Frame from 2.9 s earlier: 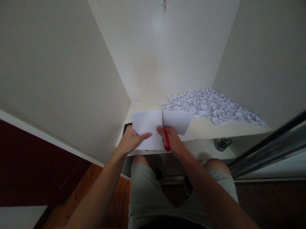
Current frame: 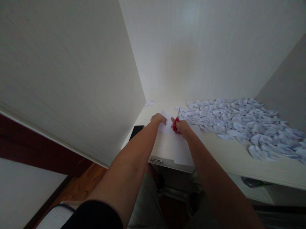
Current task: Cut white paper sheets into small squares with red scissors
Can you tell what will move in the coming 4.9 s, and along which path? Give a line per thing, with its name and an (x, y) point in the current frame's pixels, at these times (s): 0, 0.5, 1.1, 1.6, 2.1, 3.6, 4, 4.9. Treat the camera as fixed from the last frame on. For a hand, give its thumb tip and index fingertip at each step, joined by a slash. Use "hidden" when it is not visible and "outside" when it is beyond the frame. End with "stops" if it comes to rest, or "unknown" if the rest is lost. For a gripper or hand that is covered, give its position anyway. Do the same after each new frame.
red scissors: (176, 123) (176, 123) (178, 123) (168, 120) (166, 120) (175, 118) (171, 142) (161, 142)
white paper sheets: (165, 123) (162, 122) (158, 120) (153, 122) (155, 121) (155, 116) (156, 109) (159, 115)
right hand: (170, 118)/(172, 123) (171, 118)/(172, 123) (169, 121)/(172, 123) (158, 121)/(165, 121) (157, 121)/(160, 121) (164, 117)/(170, 120) (162, 137)/(162, 140) (149, 136)/(156, 145)

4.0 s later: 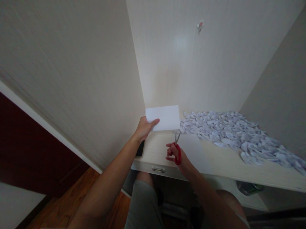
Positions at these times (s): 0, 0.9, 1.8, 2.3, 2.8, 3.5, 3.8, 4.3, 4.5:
red scissors: (177, 149) (169, 148) (169, 151) (169, 151) (168, 152) (170, 151) stops
white paper sheets: (163, 118) (168, 123) (168, 124) (168, 124) (168, 125) (169, 125) (169, 126) stops
left hand: (160, 119)/(158, 115) (165, 124)/(164, 120) (165, 125)/(164, 121) (165, 125)/(164, 121) (165, 126)/(163, 122) (165, 127)/(163, 123) (166, 127)/(164, 124) stops
right hand: (170, 144)/(167, 147) (159, 142)/(164, 152) (160, 141)/(162, 152) (160, 141)/(161, 152) (159, 142)/(161, 155) (160, 141)/(162, 155) (161, 142)/(163, 156) stops

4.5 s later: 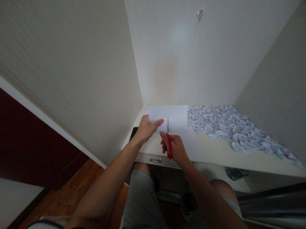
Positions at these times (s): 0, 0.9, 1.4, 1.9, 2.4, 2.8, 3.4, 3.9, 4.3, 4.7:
red scissors: (169, 141) (169, 139) (169, 141) (177, 144) (175, 138) (173, 138) (172, 138) stops
white paper sheets: (168, 118) (169, 118) (166, 113) (166, 114) (171, 117) (172, 117) (171, 120) (171, 123) stops
left hand: (165, 119)/(163, 117) (164, 119)/(163, 118) (162, 114)/(160, 113) (164, 115)/(161, 114) (168, 117)/(165, 117) (168, 118)/(166, 115) (167, 120)/(165, 119) (167, 123)/(165, 123) (168, 124)/(164, 126) (169, 124)/(164, 126)
right hand: (159, 131)/(162, 145) (161, 130)/(163, 142) (161, 134)/(163, 145) (168, 133)/(169, 152) (167, 126)/(167, 144) (166, 128)/(166, 141) (166, 128)/(161, 137) (165, 129)/(165, 142) (164, 130)/(165, 146) (165, 129)/(165, 146)

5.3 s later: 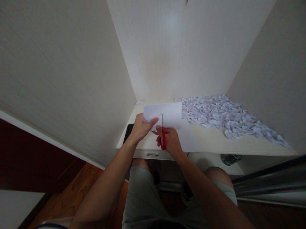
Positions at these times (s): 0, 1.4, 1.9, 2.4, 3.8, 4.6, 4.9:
red scissors: (163, 134) (165, 136) (166, 136) (166, 135) (168, 148) (171, 140) (172, 137)
white paper sheets: (163, 116) (165, 121) (164, 121) (164, 121) (155, 114) (161, 120) (166, 122)
left hand: (159, 118)/(156, 119) (161, 123)/(158, 125) (161, 122)/(157, 123) (160, 123)/(157, 124) (155, 118)/(152, 117) (161, 122)/(158, 123) (164, 124)/(161, 125)
right hand: (155, 124)/(154, 136) (157, 127)/(159, 140) (156, 127)/(158, 139) (157, 125)/(158, 139) (157, 140)/(162, 152) (162, 130)/(165, 149) (162, 127)/(162, 143)

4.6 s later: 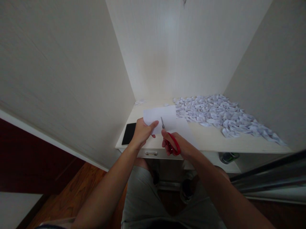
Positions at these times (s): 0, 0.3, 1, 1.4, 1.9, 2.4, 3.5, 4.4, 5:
red scissors: (170, 138) (170, 135) (168, 136) (168, 136) (164, 136) (164, 137) (165, 137) (171, 143) (168, 136)
white paper sheets: (160, 119) (165, 121) (167, 121) (166, 122) (163, 121) (163, 122) (165, 124) (162, 121) (167, 124)
left hand: (160, 121)/(157, 122) (163, 123)/(159, 123) (163, 123)/(160, 122) (162, 124)/(158, 127) (161, 125)/(156, 128) (160, 125)/(156, 129) (162, 127)/(158, 128) (161, 124)/(157, 124) (164, 127)/(161, 127)
right hand: (161, 128)/(163, 148) (161, 125)/(161, 141) (160, 127)/(161, 139) (160, 126)/(159, 139) (156, 125)/(156, 141) (156, 126)/(158, 142) (157, 127)/(156, 142) (162, 132)/(164, 152) (160, 126)/(163, 142)

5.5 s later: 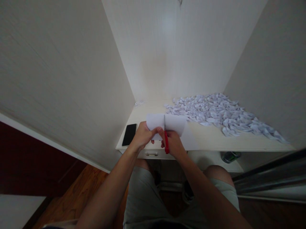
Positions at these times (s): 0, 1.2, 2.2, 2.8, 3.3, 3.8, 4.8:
red scissors: (166, 137) (162, 137) (162, 136) (161, 136) (160, 135) (155, 134) (152, 132)
white paper sheets: (166, 125) (162, 125) (162, 124) (160, 125) (158, 126) (151, 126) (143, 129)
left hand: (162, 128)/(159, 129) (159, 129)/(156, 132) (160, 128)/(156, 132) (159, 129)/(156, 132) (157, 129)/(155, 132) (152, 128)/(151, 131) (148, 130)/(147, 132)
right hand: (157, 127)/(160, 143) (155, 128)/(157, 142) (154, 128)/(156, 142) (153, 128)/(158, 143) (152, 128)/(157, 142) (147, 128)/(153, 141) (144, 126)/(149, 139)

